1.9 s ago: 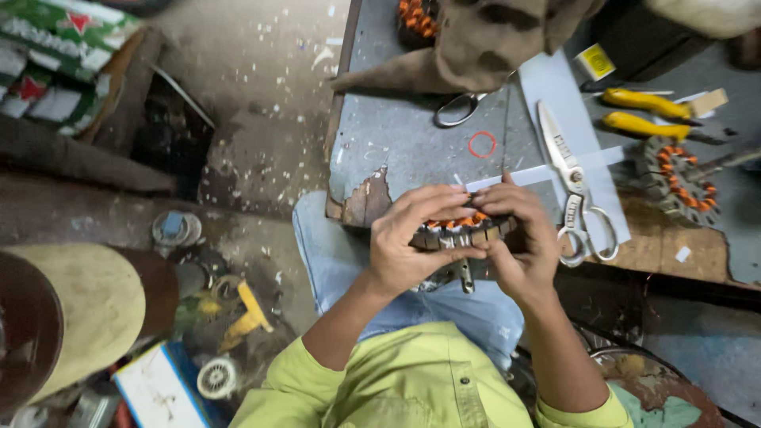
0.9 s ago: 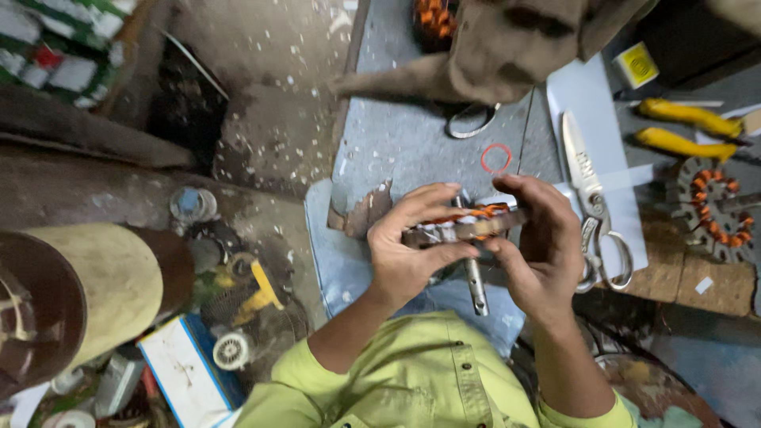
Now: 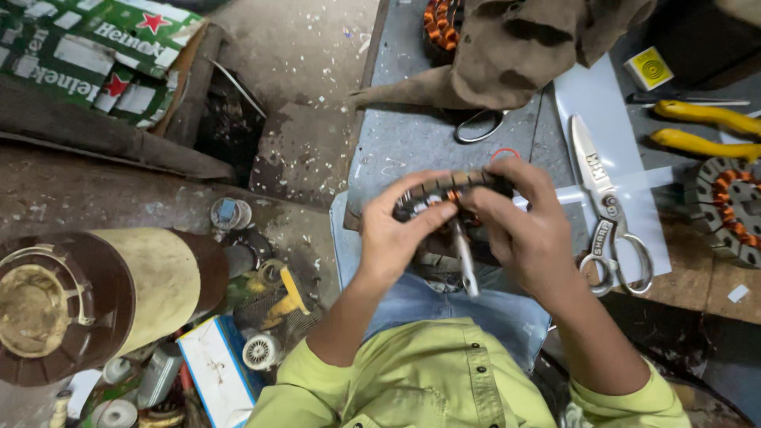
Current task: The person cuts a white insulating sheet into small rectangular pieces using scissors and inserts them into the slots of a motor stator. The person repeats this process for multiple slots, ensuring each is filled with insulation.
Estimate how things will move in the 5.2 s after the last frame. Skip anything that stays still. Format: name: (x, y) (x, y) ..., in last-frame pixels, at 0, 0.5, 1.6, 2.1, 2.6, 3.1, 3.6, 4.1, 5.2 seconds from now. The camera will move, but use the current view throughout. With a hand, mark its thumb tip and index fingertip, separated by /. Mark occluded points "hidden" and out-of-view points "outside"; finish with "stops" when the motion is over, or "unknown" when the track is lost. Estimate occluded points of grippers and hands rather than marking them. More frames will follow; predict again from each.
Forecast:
motor stator with copper windings and shaft: (452, 199) (440, 174) (440, 174) (440, 174) (440, 174) (440, 174) (438, 170) (467, 222) (474, 230)
large silver scissors: (609, 203) (611, 204) (531, 329) (520, 318) (610, 199) (600, 201) stops
narrow white insulation strip: (585, 190) (585, 190) (574, 200) (576, 217) (571, 213) stops
small white insulation piece: hidden hidden hidden hidden (518, 257) (547, 256) (577, 254) (513, 262) (490, 244)
left hand: (450, 211)/(442, 176) (407, 211)/(403, 212) (507, 249)/(510, 228) (499, 260)/(496, 232) (511, 259)/(519, 246) (530, 280)/(529, 266) (416, 134)/(407, 121) (456, 239)/(459, 204) (474, 251)/(477, 218)
right hand: (483, 207)/(472, 190) (601, 277)/(609, 238) (515, 382)/(529, 315) (507, 372)/(514, 307) (593, 231)/(611, 185) (539, 268)/(537, 250) (590, 263)/(595, 251) (520, 270)/(523, 266) (499, 261)/(494, 247)

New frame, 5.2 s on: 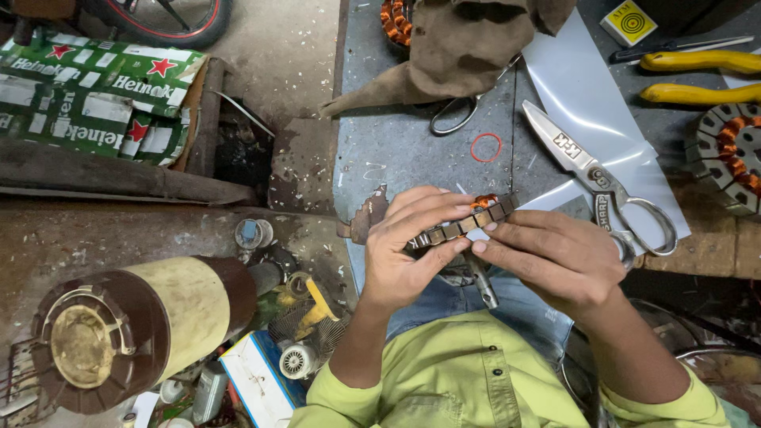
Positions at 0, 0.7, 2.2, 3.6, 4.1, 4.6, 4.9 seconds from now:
motor stator with copper windings and shaft: (464, 222) (468, 235) (476, 216) (457, 186) (430, 152) (422, 162) (422, 162)
left hand: (465, 243)/(461, 210) (465, 258)/(467, 218) (486, 238)/(457, 187) (461, 204)/(449, 163) (424, 149)/(379, 106) (511, 284)/(498, 259) (481, 251)/(492, 223)
right hand: (491, 252)/(480, 238) (501, 270)/(479, 241) (573, 267)/(621, 236) (504, 210)/(500, 202) unknown

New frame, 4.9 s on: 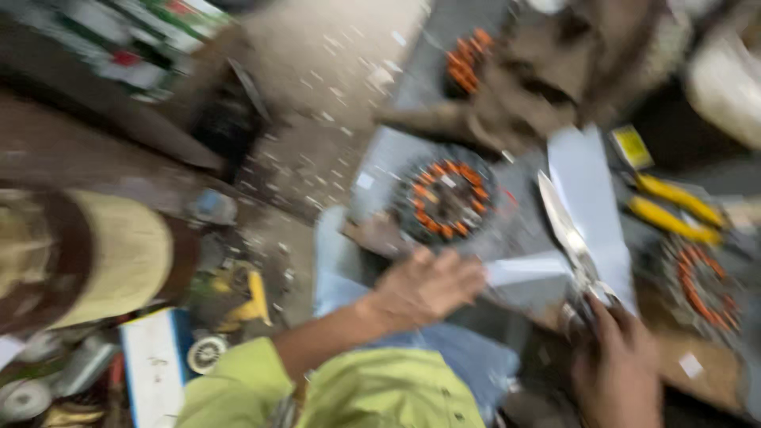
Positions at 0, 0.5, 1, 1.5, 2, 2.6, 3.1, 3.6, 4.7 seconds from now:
motor stator with copper windings and shaft: (445, 197) (445, 197) (445, 197) (445, 197) (445, 197) (445, 197) (445, 197) (447, 204) (470, 260)
large silver scissors: (585, 269) (548, 320) (511, 370) (497, 361) (492, 354) (615, 259) (594, 261) stops
narrow white insulation strip: (549, 266) (546, 260) (556, 255) (559, 273) (563, 254) stops
small white insulation piece: hidden hidden hidden hidden hidden (446, 291) (519, 332) hidden (485, 279)
left hand: (459, 297)/(480, 275) (482, 279)/(498, 268) (493, 280)/(497, 262) (493, 287)/(494, 267) (482, 284)/(484, 264) (438, 294)/(443, 278) (478, 312)/(479, 290) (439, 206)/(427, 164) (465, 285)/(470, 246)
right hand: (581, 335)/(593, 298) (617, 291)/(651, 276) outside/(503, 355) (472, 406)/(489, 345) (474, 408)/(489, 344) (580, 311)/(617, 261) (526, 337)/(529, 326) (573, 316)/(591, 304) (491, 286)/(494, 280)

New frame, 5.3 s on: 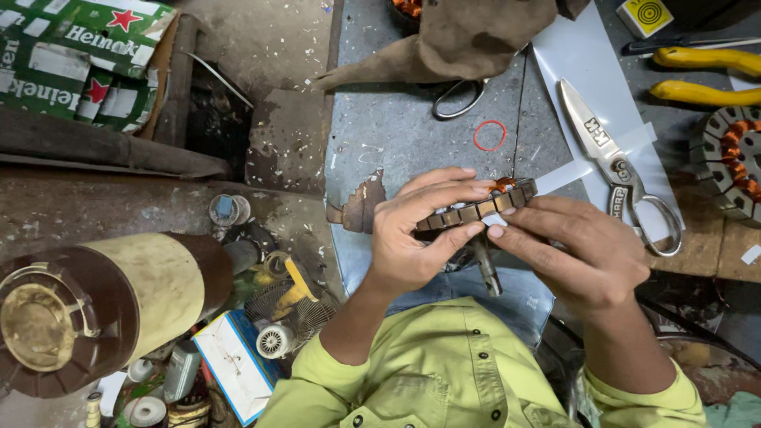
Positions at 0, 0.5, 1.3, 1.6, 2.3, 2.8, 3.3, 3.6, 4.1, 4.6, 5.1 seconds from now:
motor stator with copper windings and shaft: (474, 206) (476, 208) (480, 207) (480, 207) (477, 231) (482, 238) (482, 224) (479, 208) (472, 197) (461, 179) (455, 182)
left hand: (478, 225)/(477, 192) (481, 224)/(479, 191) (475, 226)/(476, 188) (471, 226)/(475, 186) (500, 261)/(472, 203) (504, 280)/(481, 224) (502, 254)/(472, 199) (499, 234)/(471, 173) (492, 217)/(466, 168) (465, 206)/(452, 156) (460, 197)/(450, 164)
right hand: (504, 238)/(494, 220) (510, 243)/(495, 223) (506, 243)/(492, 217) (513, 247)/(493, 215) (489, 245)/(502, 202) (497, 249)/(510, 223) (499, 234)/(523, 200) (489, 222)/(510, 221) (491, 204)/(499, 200) (498, 186)/(503, 174) (506, 190)/(481, 177)

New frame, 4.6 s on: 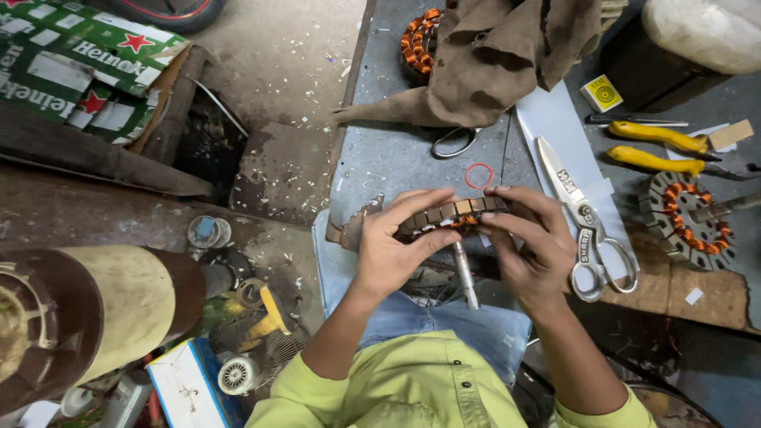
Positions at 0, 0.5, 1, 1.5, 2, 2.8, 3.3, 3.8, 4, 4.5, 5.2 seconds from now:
motor stator with copper windings and shaft: (452, 215) (446, 217) (422, 187) (422, 187) (422, 187) (422, 187) (422, 187) (422, 187) (422, 187) (445, 223) (455, 241)
large silver scissors: (584, 213) (584, 213) (584, 213) (596, 218) (537, 349) (501, 323) (584, 212) (574, 211) stops
narrow white insulation strip: (549, 208) (549, 208) (549, 208) (549, 208) (543, 218) (549, 231) stops
small white insulation piece: hidden hidden hidden hidden hidden hidden (473, 277) (534, 269) (561, 266) (529, 263) (472, 257)
left hand: (454, 239)/(446, 194) (450, 231)/(444, 201) (406, 182)/(382, 147) (471, 281)/(483, 240) (483, 246)/(481, 227) (487, 262)/(484, 237) (467, 281)/(471, 262) (466, 290)/(468, 271) (373, 180)/(357, 151) (443, 243)/(435, 197) (454, 264)/(455, 227)
right hand: (483, 225)/(489, 214) (490, 229)/(470, 215) (597, 275)/(600, 239) (596, 282)/(623, 233) (514, 386)/(536, 330) (484, 375)/(495, 312) (569, 260)/(594, 210) (530, 304)/(531, 295) (563, 286)/(568, 272) (531, 269)/(547, 256) (484, 268)/(482, 255)

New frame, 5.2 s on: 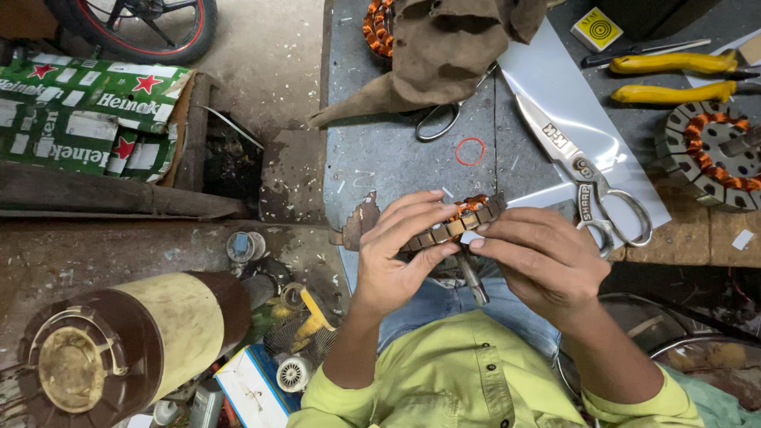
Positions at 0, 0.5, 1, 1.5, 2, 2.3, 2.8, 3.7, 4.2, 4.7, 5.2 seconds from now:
motor stator with copper windings and shaft: (454, 224) (456, 222) (459, 225) (464, 231) (461, 245) (464, 250) (465, 238) (435, 188) (415, 174) stops
large silver scissors: (581, 168) (581, 168) (581, 168) (581, 168) (581, 168) (581, 168) (581, 168) (581, 168) (583, 166) (609, 179) (655, 266)
left hand: (456, 247)/(449, 210) (458, 240)/(454, 210) (454, 247)/(456, 211) (458, 257)/(461, 218) (485, 268)/(445, 209) (485, 283)/(451, 230) (486, 261)/(443, 210) (433, 197)/(419, 168) (404, 203)/(379, 187) (470, 259)/(482, 226) (463, 259)/(478, 232)
right hand: (488, 246)/(479, 236) (490, 256)/(474, 237) (495, 275)/(471, 239) (500, 275)/(474, 242) (470, 252)/(482, 216) (480, 254)/(491, 231) (486, 237)/(491, 198) (473, 199)/(452, 179) (603, 245)/(606, 206) (631, 254)/(654, 198) (602, 296)/(637, 262)

